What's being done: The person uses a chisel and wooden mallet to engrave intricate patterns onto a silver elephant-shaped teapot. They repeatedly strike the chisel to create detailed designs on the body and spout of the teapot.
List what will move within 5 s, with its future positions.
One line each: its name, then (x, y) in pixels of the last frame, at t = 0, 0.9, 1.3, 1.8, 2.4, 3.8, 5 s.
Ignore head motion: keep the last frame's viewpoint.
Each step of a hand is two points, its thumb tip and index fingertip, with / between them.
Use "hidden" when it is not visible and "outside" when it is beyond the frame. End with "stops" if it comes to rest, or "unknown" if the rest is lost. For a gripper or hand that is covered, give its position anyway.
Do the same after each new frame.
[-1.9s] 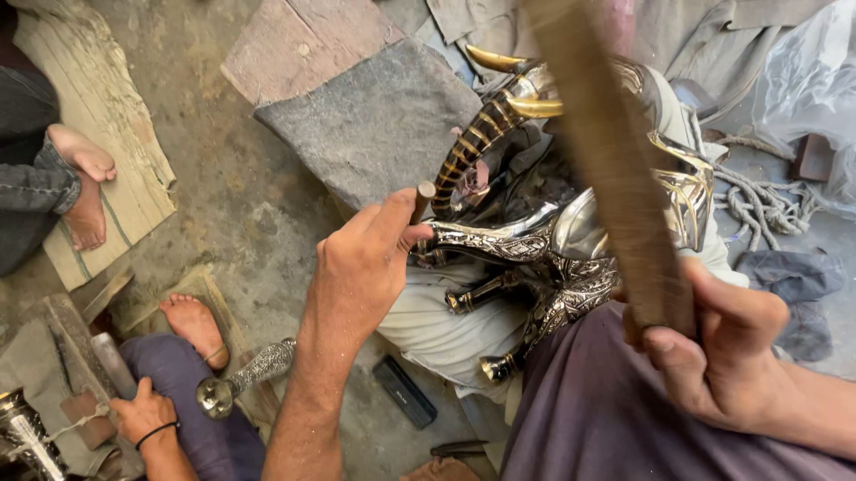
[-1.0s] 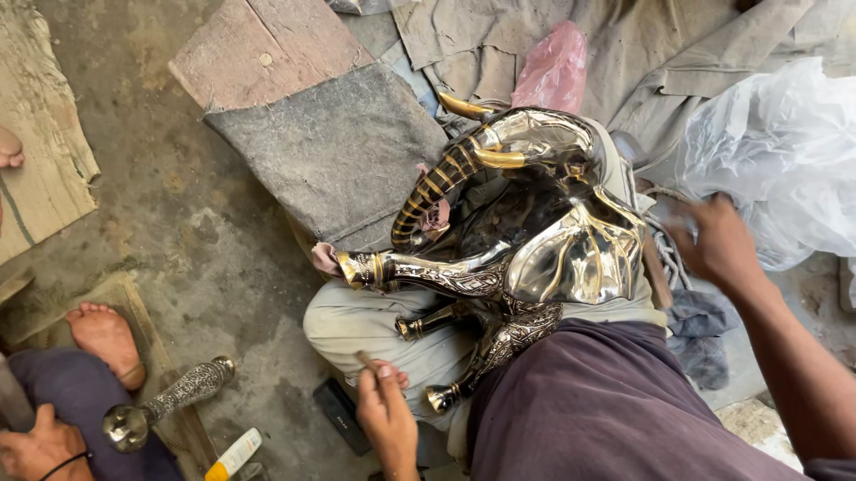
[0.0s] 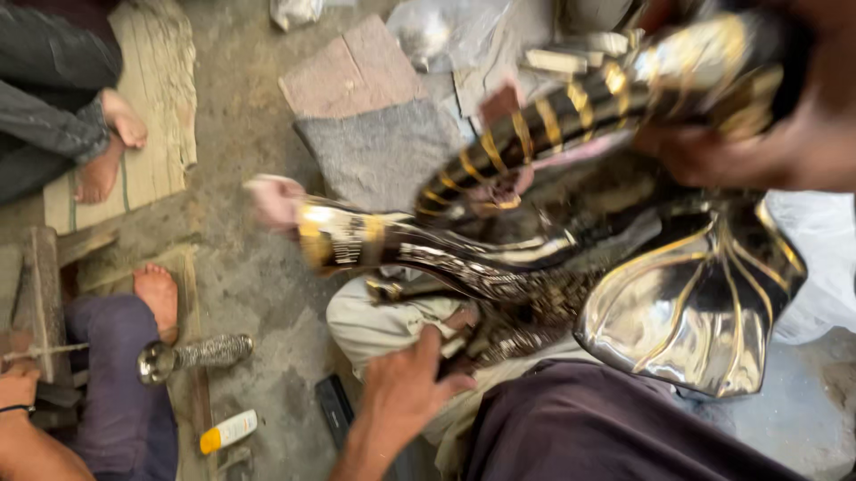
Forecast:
engraved silver elephant teapot: (575, 234) (442, 259) (442, 257) (434, 249) (437, 226) stops
wooden mallet bar: hidden hidden hidden hidden hidden (528, 134) (520, 110)
small wooden-handled chisel: (451, 345) (243, 407) hidden hidden hidden (403, 248) (372, 295)
left hand: (467, 384)/(423, 348) (253, 394)/(261, 386) (387, 391)/(390, 404) (385, 347)/(385, 357) (362, 321)/(350, 322) (417, 240)/(400, 236) (391, 283)/(378, 282)
right hand: (637, 206)/(643, 105) (525, 390)/(488, 395) (532, 343)/(498, 342) (532, 342)/(518, 323) (713, 285)/(737, 295) (599, 162)/(598, 125) (657, 92)/(610, 50)

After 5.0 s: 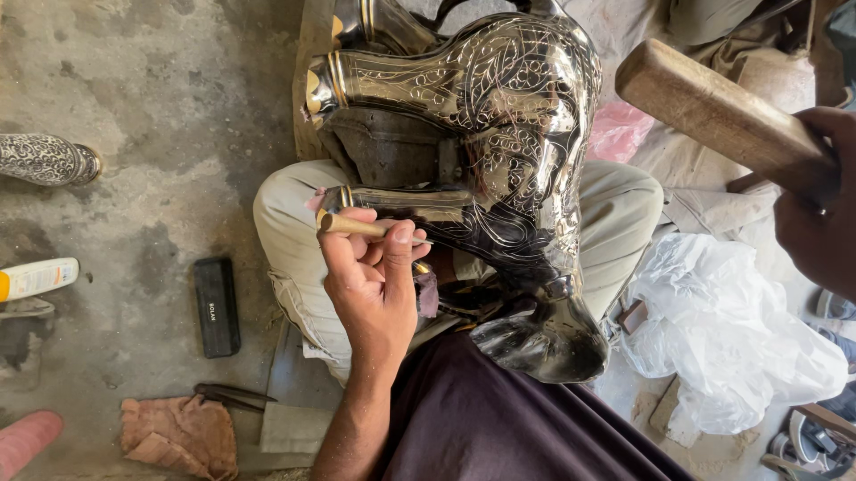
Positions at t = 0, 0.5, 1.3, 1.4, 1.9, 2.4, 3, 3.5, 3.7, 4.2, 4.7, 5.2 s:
wooden mallet bar: (729, 120) (658, 99) (457, 136) (499, 140) (490, 205) (473, 133) (548, 148) (593, 133) (608, 147) (733, 142) (645, 123) (735, 129)
small wooden-handled chisel: (364, 228) (438, 184) (444, 205) (450, 197) (458, 205) (465, 213) (477, 207) (495, 197) (506, 194) (399, 191) (469, 177) (522, 183)
left hand: (406, 226)/(378, 213) (473, 190)/(442, 166) (474, 193)/(457, 189) (474, 195)/(457, 193) (479, 219)/(462, 212) (496, 211)/(472, 201) (510, 211)/(488, 208) (524, 209)/(501, 208) (531, 211)/(506, 201) (454, 204)/(413, 185) (509, 194)/(481, 181) (521, 204)/(527, 181)
right hand: (791, 184)/(803, 116) (747, 137)/(749, 82) (608, 79)/(594, 54) (605, 94)/(599, 66) (607, 135)/(591, 102) (658, 107)/(635, 93) (660, 106)/(644, 87) (711, 135)/(694, 105) (727, 167)/(716, 129) (761, 203)/(805, 153) (732, 137)/(744, 115) (741, 166)/(759, 136)

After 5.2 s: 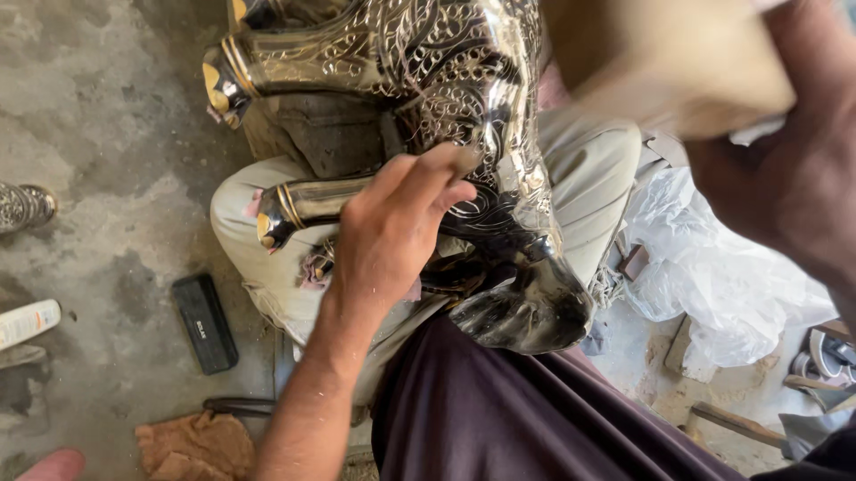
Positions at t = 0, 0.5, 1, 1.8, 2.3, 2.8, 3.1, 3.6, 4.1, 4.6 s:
wooden mallet bar: (675, 64) (627, 164) (607, 157) (566, 20) (575, 86) (441, 44) (494, 114) (590, 188) (594, 170) (685, 160)
small wooden-handled chisel: (464, 162) (542, 184) (521, 171) (414, 155) (409, 165) (423, 184) (454, 171) (537, 185) (501, 164) (526, 177)
left hand: (468, 184)/(468, 159) (497, 168)/(514, 166) (480, 174)/(503, 161) (459, 164)/(432, 178) (460, 167)/(434, 174) (464, 182)/(441, 186) (483, 178)/(456, 170) (483, 181)/(513, 178) (484, 195)/(506, 147) (470, 177)/(509, 165)
right hand: (690, 103)/(701, 67) (636, 201)/(654, 195) (640, 178)/(650, 170) (668, 58)/(647, 17) (667, 65)/(684, 39) (598, 112)/(621, 78) (635, 98)/(653, 55) (594, 225)/(620, 225) (571, 258)/(615, 222) (593, 241)/(636, 201)

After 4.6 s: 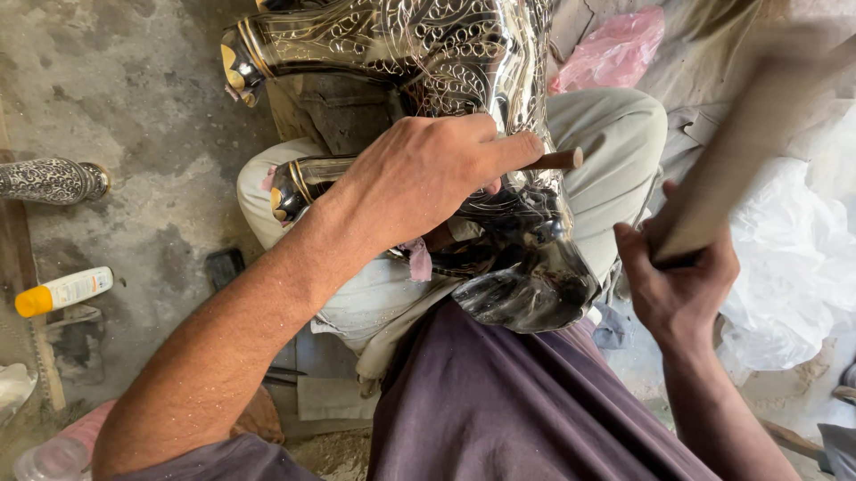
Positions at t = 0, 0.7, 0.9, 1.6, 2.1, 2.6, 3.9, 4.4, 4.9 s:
wooden mallet bar: (736, 150) (534, 96) (481, 103) (484, 112) (539, 22) (449, 118) (634, 174) (750, 182) (594, 122)
small wooden-handled chisel: (551, 162) (448, 136) (424, 152) (419, 147) (415, 143) (432, 170) (553, 160) (567, 165) (509, 133)
left hand: (491, 159)/(533, 147) (472, 159)/(446, 129) (454, 156)/(431, 158) (460, 153)/(444, 148) (460, 153)/(430, 137) (467, 163)/(441, 165) (524, 186)/(550, 152) (500, 167)/(550, 150) (497, 177)/(496, 137)
right hand: (623, 234)/(675, 193) (673, 128)/(692, 78) (654, 116)/(652, 58) (668, 95)/(654, 27) (738, 28)/outside (613, 57)/(585, 21) (595, 242)/(636, 231) (633, 222)/(679, 207) (641, 180)/(660, 161)

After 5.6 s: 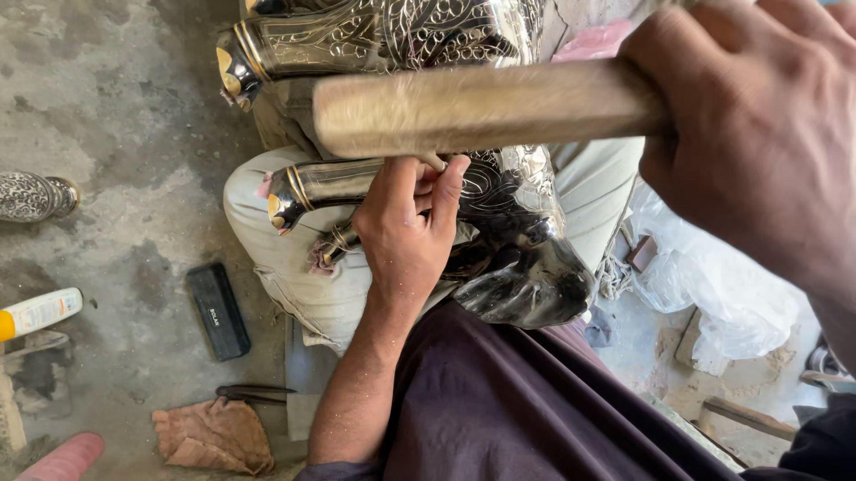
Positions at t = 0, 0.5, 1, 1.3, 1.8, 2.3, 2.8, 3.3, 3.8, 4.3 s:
wooden mallet bar: (502, 107) (479, 80) (561, 51) (459, 37) (493, 57) (717, 164) (569, 152) (598, 139) (626, 58) (513, 88)
small wooden-handled chisel: (432, 162) (438, 162) (416, 160) (412, 162) (448, 147) (552, 178) (529, 157) (532, 164) (451, 137) (432, 144)
left hand: (461, 161)/(439, 171) (469, 163)/(447, 167) (462, 163)/(436, 170) (462, 165)/(435, 168) (485, 172)/(457, 161) (496, 184)/(523, 174) (501, 187)/(522, 153) (466, 170)/(503, 157) (481, 169)/(456, 156) (465, 161)/(441, 167)
right hand: (664, 92)/(658, 63) (669, 98)/(668, 64) (707, 63)/(704, 59) (670, 60)/(648, 13) (678, 103)/(657, 68) (603, 217)/(627, 218) (593, 217)/(619, 197) (611, 190)/(644, 184) (684, 109)/(693, 75) (664, 92)/(647, 47)

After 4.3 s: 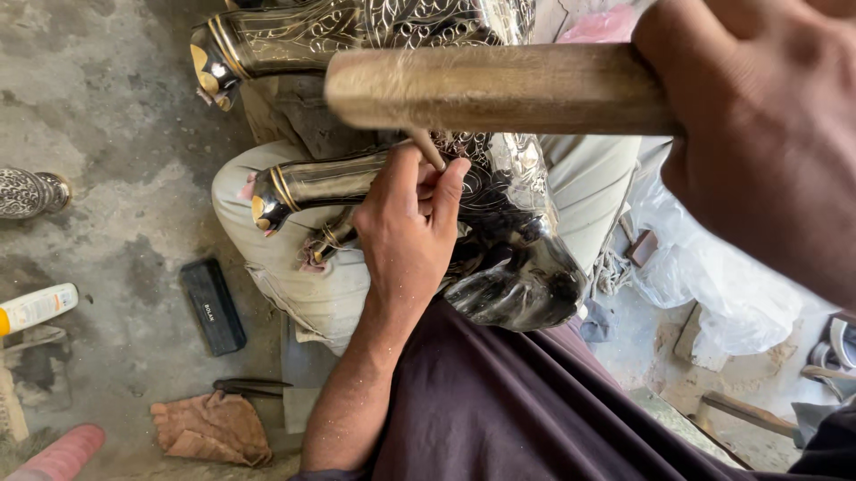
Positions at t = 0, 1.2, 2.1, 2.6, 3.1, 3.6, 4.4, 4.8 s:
engraved silver elephant teapot: (448, 140) (448, 140) (448, 165) (441, 164) (439, 159) (443, 141) stops
wooden mallet bar: (508, 88) (564, 50) (617, 244) (649, 195) (647, 196) (710, 158) (511, 108) (732, 74)
small wooden-handled chisel: (427, 147) (433, 159) (361, 275) (386, 291) (389, 292) (359, 206) (409, 192) (500, 140)
left hand: (462, 163)/(437, 169) (481, 176)/(452, 177) (392, 293)/(374, 281) (398, 315)/(371, 279) (402, 308)/(387, 289) (406, 205)/(375, 198) (451, 186)/(432, 175) (505, 174)/(511, 127)
right hand: (667, 88)/(648, 42) (703, 104)/(695, 52) (593, 286)/(583, 268) (612, 258)/(598, 242) (608, 240)/(617, 231) (665, 225)/(703, 187) (700, 107)/(678, 31) (719, 145)/(740, 98)

